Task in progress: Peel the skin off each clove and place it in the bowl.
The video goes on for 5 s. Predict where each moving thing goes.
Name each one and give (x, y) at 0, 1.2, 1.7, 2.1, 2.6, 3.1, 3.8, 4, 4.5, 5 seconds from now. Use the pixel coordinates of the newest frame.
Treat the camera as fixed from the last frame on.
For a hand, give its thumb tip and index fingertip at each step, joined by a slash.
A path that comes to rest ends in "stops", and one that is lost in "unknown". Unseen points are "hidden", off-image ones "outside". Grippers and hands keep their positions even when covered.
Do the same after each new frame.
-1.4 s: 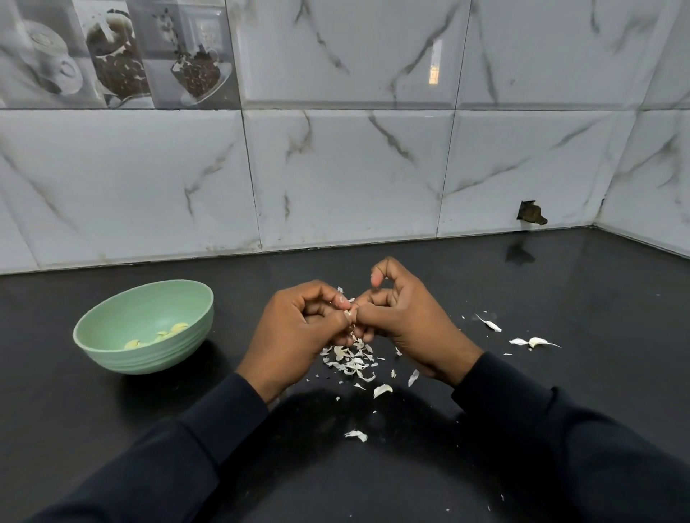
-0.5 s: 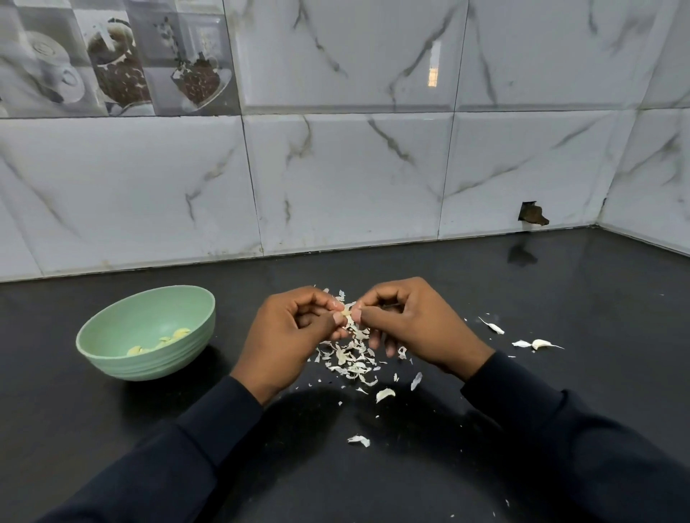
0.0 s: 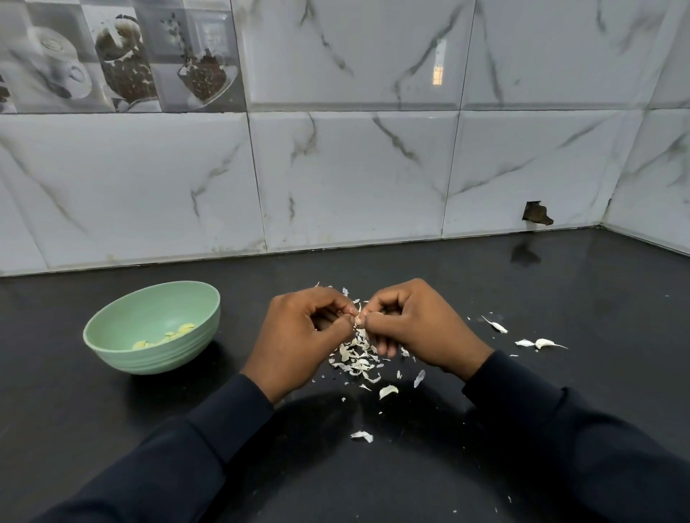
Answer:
garlic clove: (359, 319) (359, 317) (357, 311) (361, 306) (357, 298) (356, 306) (353, 308) (355, 308) (355, 308) (353, 313)
left hand: (349, 318)/(355, 318) (353, 316)/(359, 309) (352, 318)/(357, 311) (354, 309)/(355, 304) (349, 303)/(351, 307) (349, 308)/(349, 310) (347, 306)/(351, 309) (347, 308)/(351, 312) (349, 308)/(353, 313) (342, 305)/(350, 316)
right hand: (361, 318)/(368, 330) (358, 316)/(367, 330) (363, 313)/(358, 325) (362, 310)/(360, 320) (358, 304)/(361, 314) (362, 298)/(355, 322) (357, 314)/(368, 287) (357, 314)/(372, 284) (356, 314)/(367, 289) (361, 308)/(353, 306)

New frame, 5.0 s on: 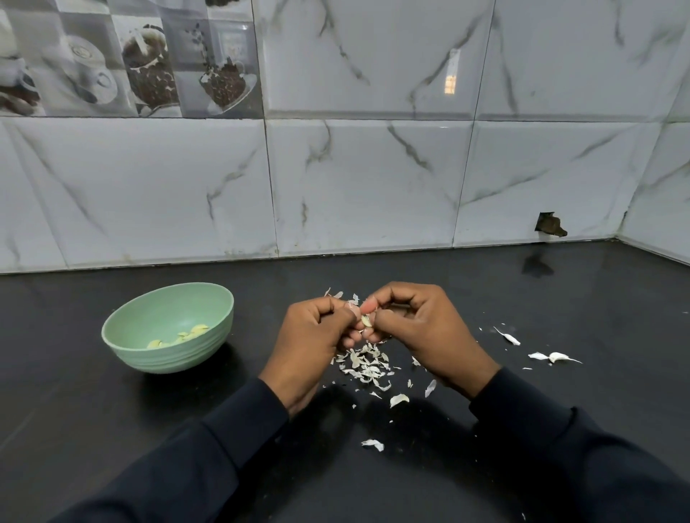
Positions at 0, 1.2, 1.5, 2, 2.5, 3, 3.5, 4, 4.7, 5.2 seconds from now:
garlic clove: (365, 320) (353, 320) (299, 276) hidden hidden hidden hidden hidden hidden hidden
garlic clove: (558, 357) (558, 357) (559, 357) (560, 358) (560, 358) (441, 322) (348, 320) (357, 320) (360, 324) (365, 313)
left hand: (355, 312)/(363, 323) (346, 319)/(346, 317) (330, 323)/(333, 317) (323, 334)/(328, 333) (364, 330)/(369, 320) (376, 336)/(371, 317) (346, 321)/(351, 318) (352, 320)/(357, 318) (356, 324)/(362, 318) (355, 313)/(362, 309)
right hand: (374, 315)/(366, 313) (359, 325)/(356, 316) (307, 279)/(302, 275) (263, 223)/(251, 224) (563, 359)/(551, 352) (443, 323)/(441, 318) (359, 320)/(354, 320) (360, 319)/(363, 333) (363, 322)/(377, 339) (367, 308)/(371, 326)

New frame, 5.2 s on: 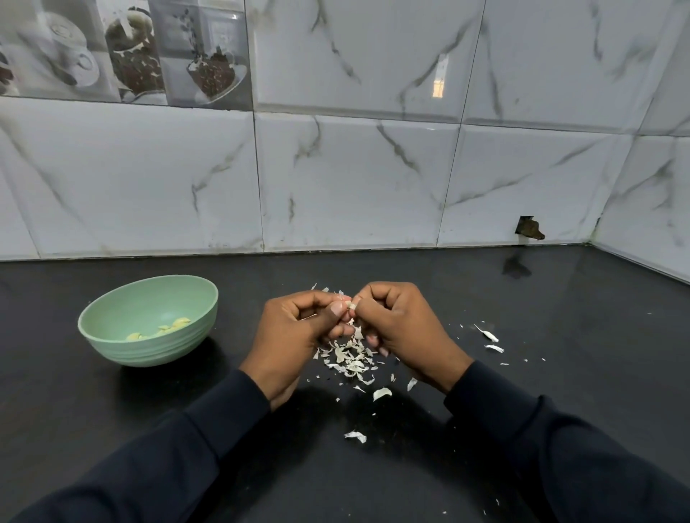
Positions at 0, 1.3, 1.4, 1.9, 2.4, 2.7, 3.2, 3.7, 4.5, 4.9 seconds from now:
left hand: (341, 308)/(348, 304) (338, 307)/(343, 310) (344, 311)/(347, 308) (331, 310)/(333, 303) (348, 321)/(347, 315) (348, 323)/(347, 317) (345, 317)/(351, 308) (346, 314)/(349, 306) (347, 315)/(344, 292) (355, 316)/(347, 295)
right hand: (353, 303)/(357, 321) (346, 321)/(357, 331) (346, 315)/(358, 330) (354, 313)/(369, 339) (351, 320)/(355, 331) (343, 318)/(354, 334) (353, 317)/(359, 331) (350, 317)/(363, 327) (356, 311)/(353, 319) (354, 313)/(362, 322)

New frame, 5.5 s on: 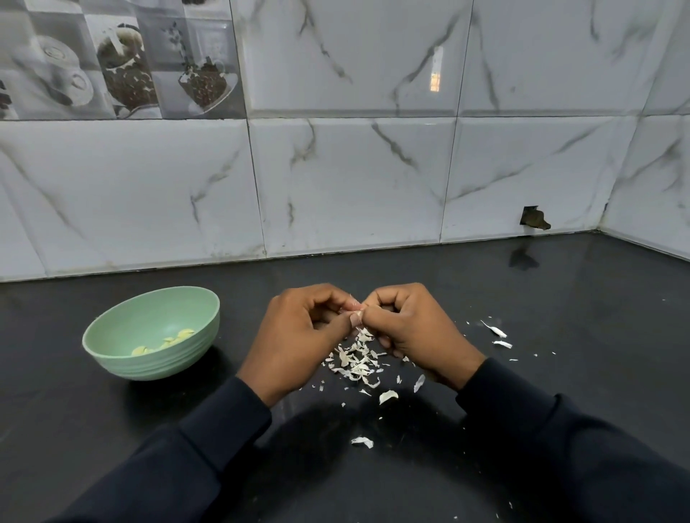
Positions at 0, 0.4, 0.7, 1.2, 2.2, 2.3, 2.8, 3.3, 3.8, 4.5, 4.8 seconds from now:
garlic clove: (358, 315) (360, 311) (361, 311) (333, 304) (349, 308) (349, 309) (333, 283) (158, 307) hidden hidden hidden
slender garlic clove: (496, 331) (496, 331) (496, 331) (496, 331) (496, 331) (496, 331) (496, 331) (496, 331) (496, 331) (433, 306) (348, 320)
left hand: (355, 316)/(359, 310) (351, 309)/(361, 303) (361, 314)/(355, 311) (331, 307)/(334, 296) (349, 314)/(338, 300) (348, 312)/(340, 301) (321, 322)/(328, 321) (317, 331)/(309, 344) (329, 333)/(331, 337) (353, 320)/(350, 313) (343, 323)/(344, 314)
right hand: (351, 315)/(367, 329) (361, 308)/(371, 325) (359, 311)/(358, 324) (369, 308)/(386, 331) (354, 309)/(358, 315) (352, 313)/(353, 315) (331, 293)/(339, 297) (161, 296)/(161, 292) (412, 219)/(391, 229) (434, 306)/(438, 316) (351, 329)/(351, 320)

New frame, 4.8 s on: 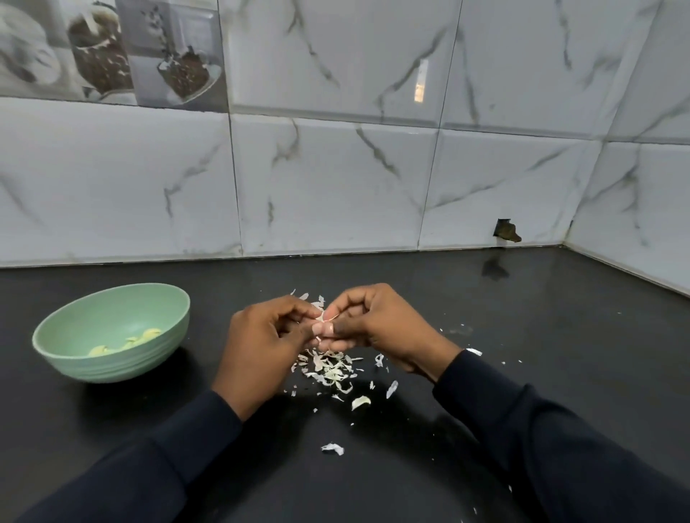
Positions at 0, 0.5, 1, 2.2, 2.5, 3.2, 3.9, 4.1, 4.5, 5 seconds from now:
slender garlic clove: (323, 325) (326, 336) hidden (326, 316) (327, 319) (329, 313) (335, 314) (333, 313) (328, 308) (332, 314)
left hand: (318, 327)/(320, 318) (323, 333)/(319, 334) (322, 335)/(318, 332) (323, 325)/(324, 315) (326, 327)/(324, 313) (328, 318)/(332, 321) (334, 313)/(338, 322) (326, 313)/(334, 319) (323, 308)/(330, 312) (329, 319)/(333, 315)
right hand: (326, 333)/(327, 324) (321, 329)/(327, 329) (330, 322)/(333, 326) (335, 313)/(332, 318) (335, 316)/(332, 322) (331, 317)/(338, 328) (337, 320)/(346, 328) (331, 317)/(344, 327) (353, 301)/(347, 321) (332, 318)/(336, 327)

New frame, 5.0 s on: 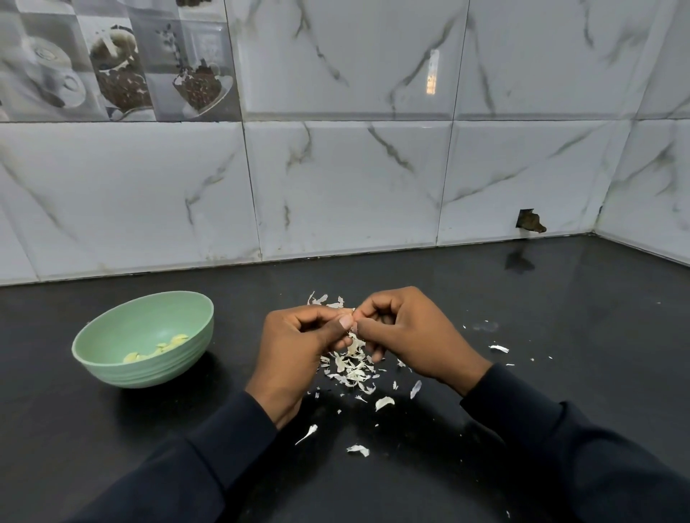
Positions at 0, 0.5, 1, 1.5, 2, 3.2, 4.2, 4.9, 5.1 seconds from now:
left hand: (349, 320)/(352, 316) (350, 318)/(356, 316) (349, 315)/(352, 319) (335, 316)/(343, 306) (342, 326)/(341, 314) (353, 320)/(351, 310) (333, 318)/(339, 328) (297, 335)/(303, 347) (309, 333)/(315, 341)
right hand: (352, 320)/(356, 328) (361, 318)/(367, 338) (361, 314)/(358, 330) (370, 327)/(382, 341) (351, 328)/(351, 313) (361, 312)/(382, 283) (342, 330)/(339, 315) (166, 308)/(164, 310) (166, 299)/(170, 299)

